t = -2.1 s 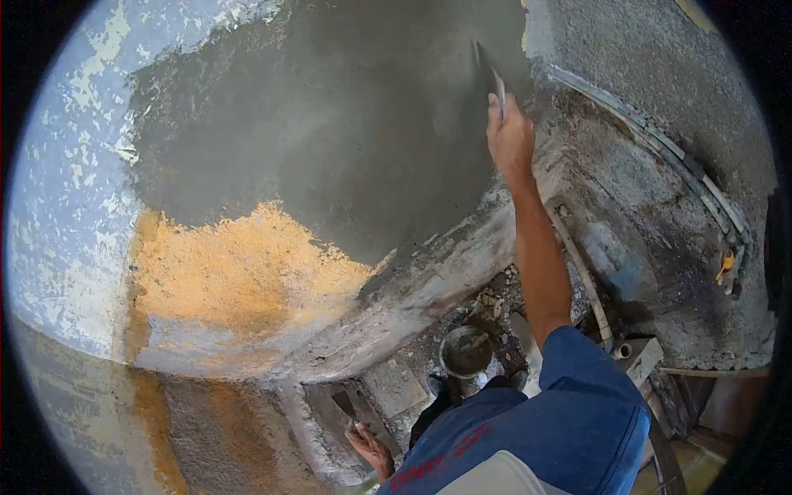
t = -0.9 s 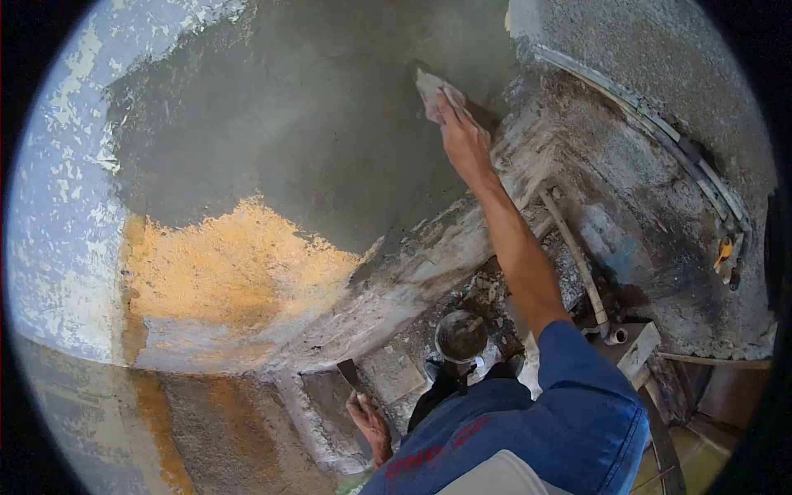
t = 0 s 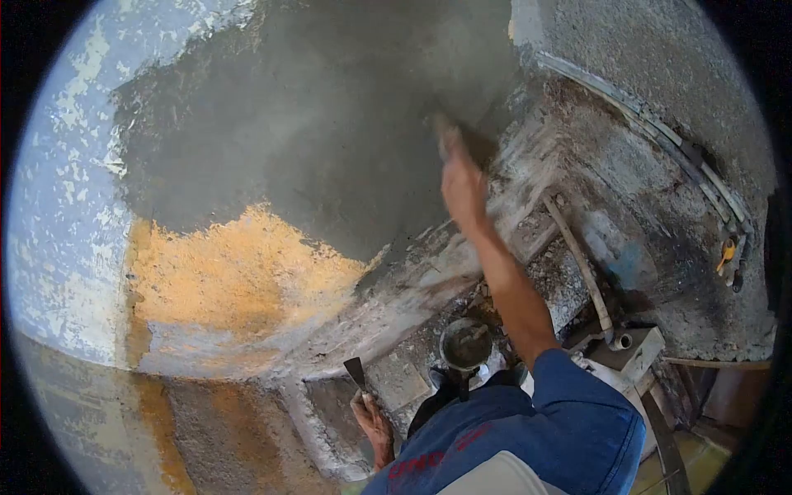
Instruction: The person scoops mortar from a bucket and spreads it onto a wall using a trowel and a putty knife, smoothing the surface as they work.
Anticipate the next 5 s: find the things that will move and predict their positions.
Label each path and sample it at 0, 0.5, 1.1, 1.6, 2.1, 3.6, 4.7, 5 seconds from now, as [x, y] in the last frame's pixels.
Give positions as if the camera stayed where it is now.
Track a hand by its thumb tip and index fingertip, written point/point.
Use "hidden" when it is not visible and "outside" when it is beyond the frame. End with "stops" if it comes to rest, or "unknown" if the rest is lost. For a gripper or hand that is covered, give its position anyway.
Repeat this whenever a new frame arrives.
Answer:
wide flat pinkish plastering trowel: [447, 137] [378, 141] [387, 228] [389, 284] [371, 256] [376, 329] [373, 321] [387, 319]
metal putty knife with pale handle: [359, 379] [359, 386] [352, 404] [326, 390] [311, 342] [345, 334] [338, 339] [320, 336]
left hand: [369, 398]/[367, 393] [369, 401]/[367, 394] [361, 415]/[360, 410] [333, 402]/[335, 398] [311, 363]/[314, 356] [335, 362]/[341, 349] [331, 369]/[334, 356] [323, 360]/[318, 346]
right hand: [443, 165]/[446, 132] [395, 174]/[385, 141] [402, 258]/[390, 232] [396, 294]/[387, 279] [399, 269]/[393, 253] [384, 345]/[383, 336] [396, 339]/[391, 326] [403, 335]/[403, 331]

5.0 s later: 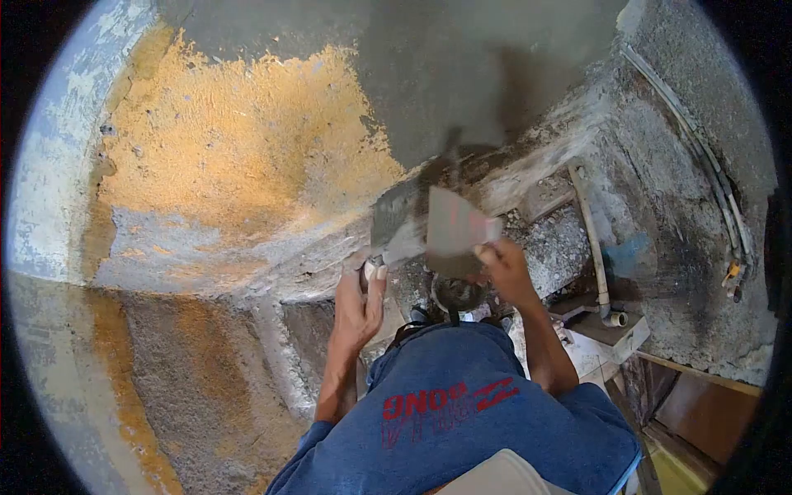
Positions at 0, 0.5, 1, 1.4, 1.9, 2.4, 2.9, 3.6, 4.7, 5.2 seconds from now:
wide flat pinkish plastering trowel: [457, 231] [447, 259] [504, 206] [561, 85] [543, 61] [568, 79] [563, 63] [523, 66] [568, 84] [585, 20]
metal putty knife with pale handle: [382, 238] [408, 234] [337, 214] [309, 172] [311, 185] stops
left hand: [380, 271]/[377, 251] [356, 241]/[374, 228] [324, 239]/[323, 209] [281, 169]/[284, 144] [285, 155]/[286, 138] [281, 156]/[287, 139] [280, 153]/[283, 141] [281, 152]/[284, 139] stops
right hand: [477, 254]/[471, 250] [486, 251]/[459, 241] [540, 212]/[517, 198] [581, 95]/[573, 97] [552, 57]/[548, 65] [577, 81]/[572, 86] [566, 60]/[561, 74] [530, 70]/[537, 77] [567, 87]/[568, 68] [580, 41]/[584, 35]

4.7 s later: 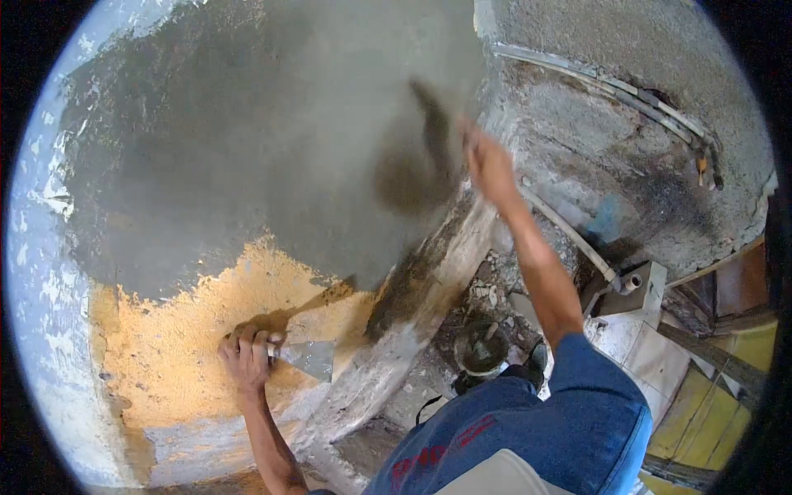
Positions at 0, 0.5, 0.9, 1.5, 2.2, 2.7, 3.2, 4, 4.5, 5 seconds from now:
wide flat pinkish plastering trowel: [467, 139] [446, 64] [337, 243] [441, 310] [411, 64] [430, 136] [440, 173] [467, 275] [566, 313] [525, 215]
metal putty knife with pale handle: [298, 356] [298, 354] [300, 355] [315, 377] [437, 469] outside outside [500, 490] [485, 462] [466, 427]
left hand: [262, 344]/[260, 330] [267, 342]/[260, 333] [267, 343]/[259, 332] [313, 377]/[303, 373] [502, 476]/[508, 482] [504, 481]/[511, 486] [480, 493]/[478, 493] [512, 474]/[512, 477] [498, 466]/[492, 470] [480, 434]/[478, 443]
right hand: [466, 142]/[458, 123] [453, 91]/[453, 81] [359, 236]/[344, 226] [464, 328]/[449, 311] [442, 108]/[414, 74] [444, 157]/[420, 139] [452, 188]/[430, 175] [470, 291]/[460, 286] [578, 322]/[580, 321] [534, 217]/[529, 215]

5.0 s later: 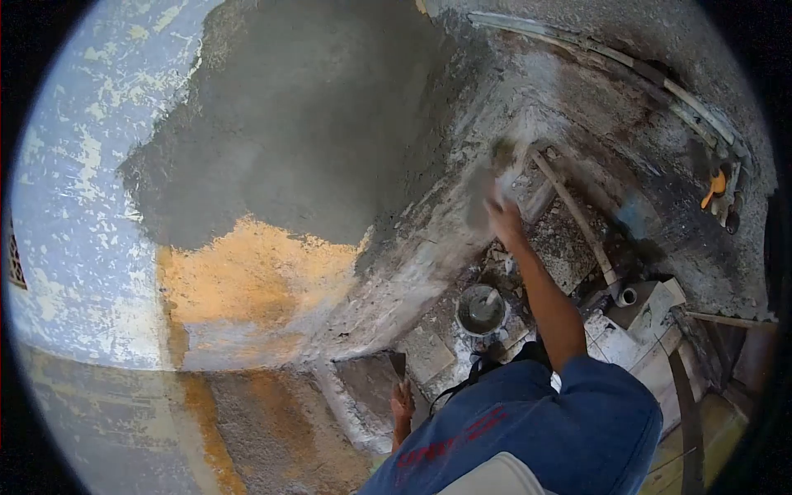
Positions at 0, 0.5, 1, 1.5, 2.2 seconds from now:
wide flat pinkish plastering trowel: [483, 198] [329, 107] [515, 292] [533, 304] [479, 348]
metal putty knife with pale handle: [400, 372] [399, 397] [399, 418] [414, 349] [413, 349]
left hand: [406, 383]/[407, 391] [419, 403]/[418, 409] [420, 394]/[418, 394] [416, 359]/[423, 362] [414, 360]/[421, 362]
right hand: [487, 201]/[493, 198] [340, 133]/[350, 137] [522, 289]/[519, 290] [544, 308]/[541, 313] [485, 352]/[485, 356]

